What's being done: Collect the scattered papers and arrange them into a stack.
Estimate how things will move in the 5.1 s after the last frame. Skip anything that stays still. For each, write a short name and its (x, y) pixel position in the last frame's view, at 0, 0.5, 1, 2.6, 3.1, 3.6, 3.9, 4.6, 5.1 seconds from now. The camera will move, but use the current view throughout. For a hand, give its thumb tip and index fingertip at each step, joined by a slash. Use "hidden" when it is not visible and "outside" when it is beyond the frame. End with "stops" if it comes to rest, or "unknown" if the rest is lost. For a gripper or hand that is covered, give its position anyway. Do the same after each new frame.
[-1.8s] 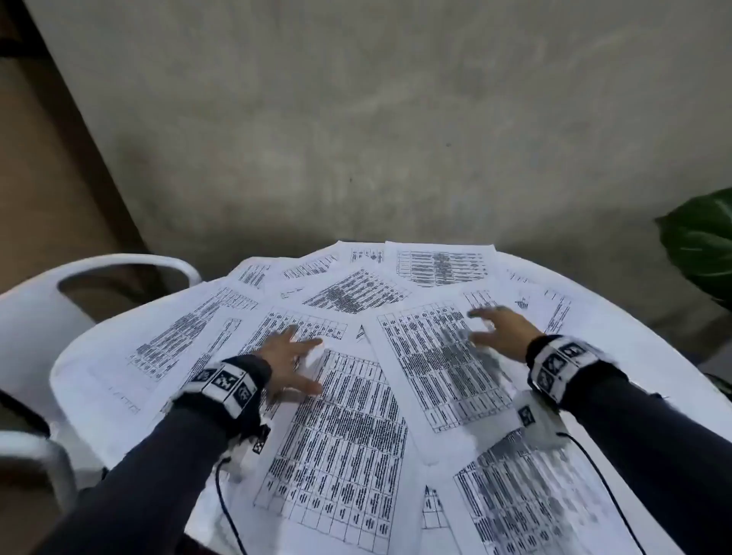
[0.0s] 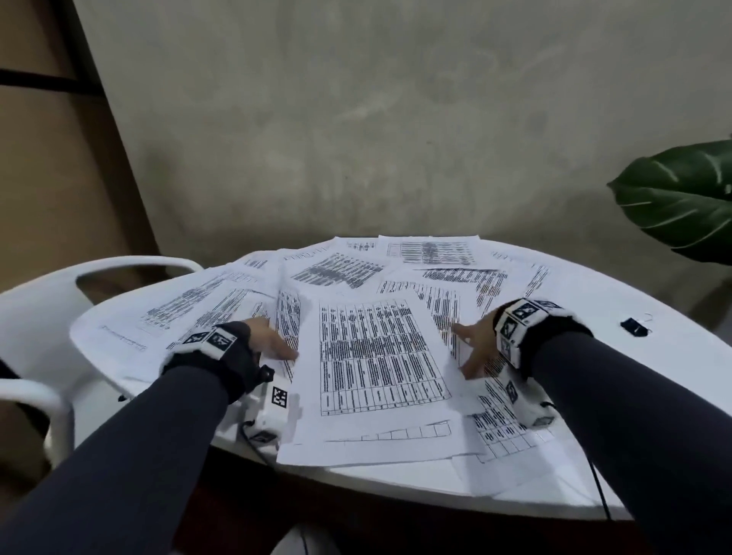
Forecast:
stack of printed papers: (375, 357) (390, 358) (397, 366) (381, 360) (418, 347) (429, 332) (467, 273) (401, 330) (381, 318)
left hand: (300, 361)/(273, 350) (331, 371)/(321, 365) (331, 325)/(313, 348) (326, 333)/(307, 336) (302, 301)/(304, 287) (303, 303)/(290, 310) (314, 315)/(300, 320) (299, 344)/(283, 341) (290, 320)/(289, 319)
right hand: (464, 373)/(463, 331) (439, 333)/(465, 331) (457, 325)/(470, 334) (404, 313)/(413, 331) (460, 349)/(475, 346) (456, 325)/(476, 323) (488, 278)/(499, 276) (444, 314)/(464, 310) (429, 317)/(436, 297)

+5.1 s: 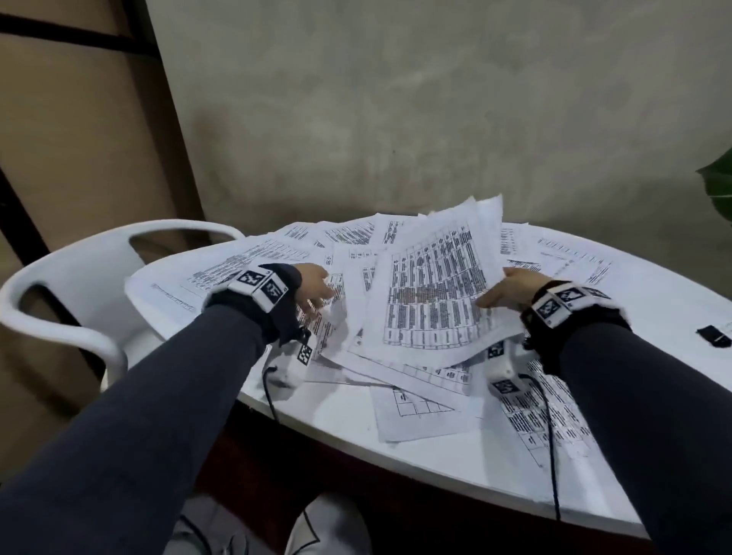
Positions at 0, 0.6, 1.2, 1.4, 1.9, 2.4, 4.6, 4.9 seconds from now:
stack of printed papers: (426, 300) (426, 290) (420, 304) (399, 314) (398, 313) (398, 306) (366, 324) (366, 327)
pair of printed sheets: hidden hidden hidden hidden hidden hidden (497, 343) (482, 358)
left hand: (333, 294)/(331, 293) (365, 317)/(358, 307) (316, 321)/(305, 310) (318, 308)/(301, 302) (340, 287)/(315, 302) (344, 316)/(326, 318) (311, 344)/(290, 329) (315, 339)/(295, 331)
right hand: (477, 303)/(484, 283) (481, 315)/(477, 304) (481, 301)/(482, 293) (461, 300)/(451, 299) (452, 316)/(463, 305) (440, 324)/(446, 317) (517, 321)/(550, 314) (480, 340)/(508, 329)

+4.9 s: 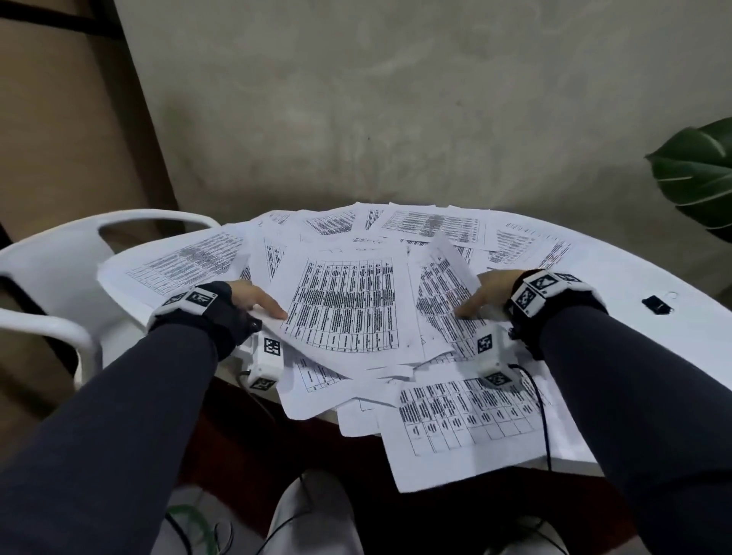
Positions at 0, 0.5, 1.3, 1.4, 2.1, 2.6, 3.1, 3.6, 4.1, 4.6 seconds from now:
stack of printed papers: (343, 307) (340, 300) (340, 304) (340, 292) (334, 290) stops
pair of printed sheets: (452, 332) (475, 143) (347, 285) hidden hidden hidden hidden hidden hidden hidden
bunch of printed sheets: hidden hidden hidden (434, 217) (448, 241) (457, 256) (451, 257) (445, 240) (483, 177) (473, 53)
left hand: (293, 318)/(273, 313) (274, 316)/(270, 315) (294, 277)/(284, 293) (299, 311)/(281, 313) (286, 303)/(274, 307) (288, 306)/(272, 308) (284, 303)/(274, 305) (282, 304)/(279, 305) (291, 308)/(278, 307) (285, 303)/(278, 304)
right hand: (449, 314)/(476, 305) (528, 150)/(527, 149) (368, 275)/(392, 280) (373, 232)/(392, 257) unknown

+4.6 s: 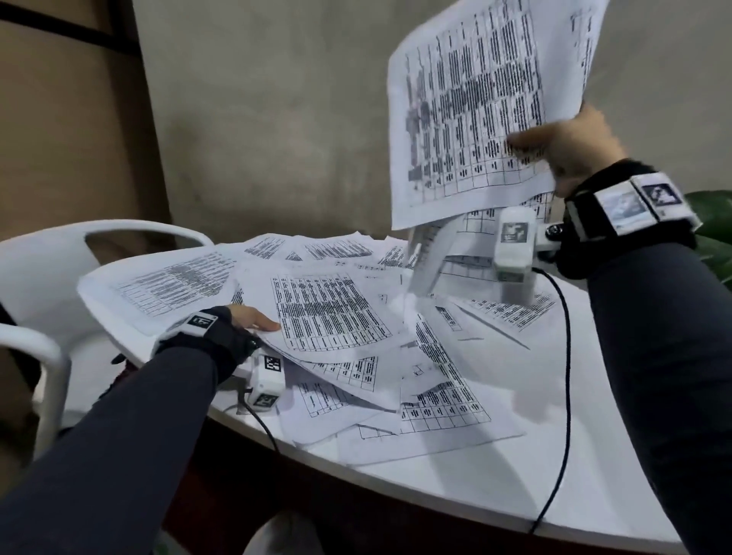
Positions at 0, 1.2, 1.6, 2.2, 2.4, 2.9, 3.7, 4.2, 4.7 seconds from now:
stack of printed papers: (329, 318) (343, 333) (312, 334) (331, 336) (329, 339) (321, 344) (350, 330) (352, 267) (358, 291)
bunch of printed sheets: (480, 114) (501, 146) (366, 257) (342, 329) (338, 332) (382, 279) hidden hidden hidden
left hand: (275, 332)/(267, 332) (276, 336)/(278, 340) (280, 338)/(276, 338) (255, 332)/(244, 332) (257, 345)/(242, 342) (278, 305)/(252, 317) (305, 326)/(294, 318) (290, 289)/(286, 268) (291, 308)/(294, 288)
right hand: (499, 143)/(528, 117) (491, 194)/(513, 177) (398, 269)/(412, 261) (384, 324)/(381, 293) (379, 330)/(376, 301) (424, 292)/(435, 277) (405, 319)/(427, 335) (423, 291)/(444, 286) (470, 276)/(477, 274)

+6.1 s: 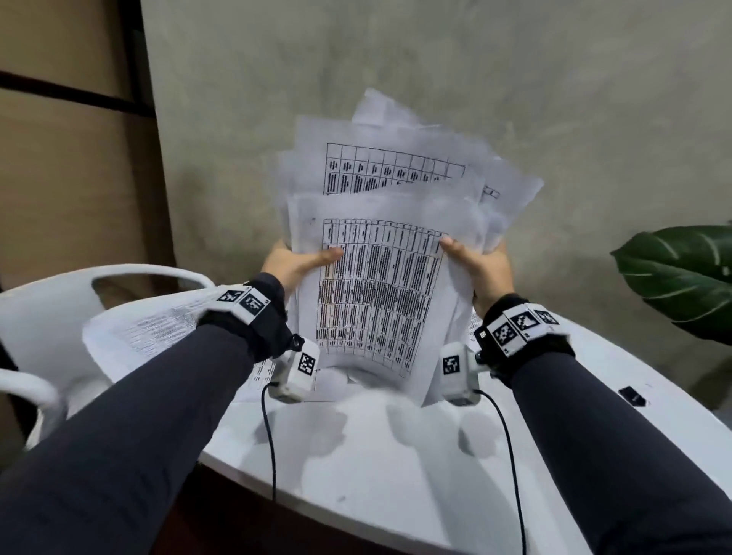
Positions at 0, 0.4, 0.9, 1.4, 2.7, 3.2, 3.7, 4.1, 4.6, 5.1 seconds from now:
stack of printed papers: (383, 269) (377, 281) (389, 239) (377, 275) (310, 351) (311, 352) (317, 355) (319, 356) (299, 361) (338, 365)
few printed sheets: hidden hidden hidden (503, 327) (414, 319) (434, 318) (438, 315) (458, 221) (382, 296) (341, 350)
left hand: (350, 249)/(322, 235) (355, 238)/(308, 210) (341, 225)/(325, 227) (349, 309)/(322, 302) (274, 368)/(259, 369) (274, 366)/(263, 368) (279, 374)/(270, 375) (280, 370)/(277, 370) (268, 308)/(253, 327) (285, 321)/(272, 345)
right hand: (432, 244)/(460, 232) (434, 226)/(467, 205) (441, 231)/(458, 246) (410, 281)/(424, 300) (433, 342)/(440, 328) (444, 345)/(448, 338) (448, 342)/(456, 345) (467, 261)/(483, 258) (409, 324)/(421, 325) (396, 355)/(412, 333)

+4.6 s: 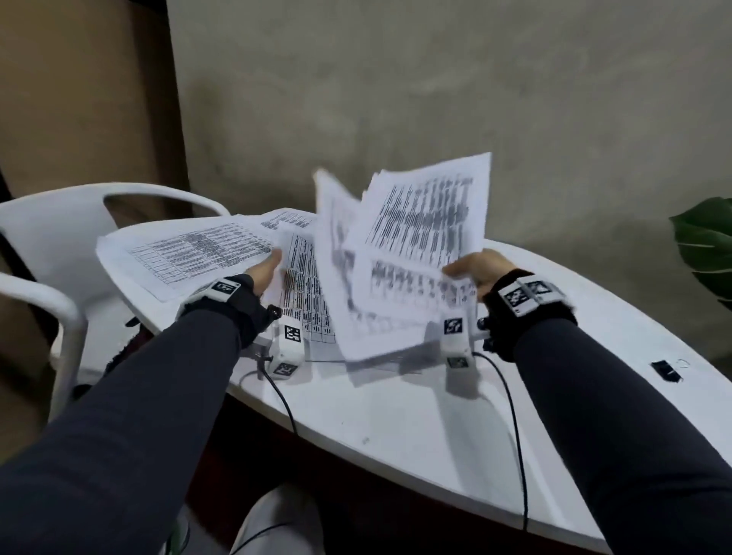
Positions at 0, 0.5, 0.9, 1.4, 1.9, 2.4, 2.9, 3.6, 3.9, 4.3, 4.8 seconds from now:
stack of printed papers: (320, 300) (360, 308) (351, 310) (259, 273) (296, 299) (287, 290) (313, 296) (311, 296) (312, 295) (310, 291) (320, 297)
few printed sheets: (414, 240) (364, 294) hidden hidden hidden hidden hidden hidden hidden hidden hidden
few printed sheets: hidden hidden (424, 248) (380, 244) (385, 252) (412, 275) (401, 263) (417, 255) (435, 221) (409, 146) (327, 284)
left hand: (292, 241)/(273, 261) (309, 257)/(293, 281) (320, 301)/(296, 303) (195, 260)/(193, 261) (246, 287)/(239, 286) (229, 275)/(223, 273) (263, 286)/(252, 287) (256, 287)/(252, 287) (264, 286)/(258, 287) (265, 278)/(250, 283) (212, 210)/(263, 228)
right hand: (441, 274)/(453, 276) (423, 304)/(440, 284) (404, 311)/(411, 290) (414, 266)/(427, 262) (379, 284)/(400, 288) (437, 283)/(439, 278) (413, 279)/(428, 278) (426, 298)/(421, 278) (457, 231)/(468, 229) (427, 176)/(442, 185) (382, 258)/(388, 237)

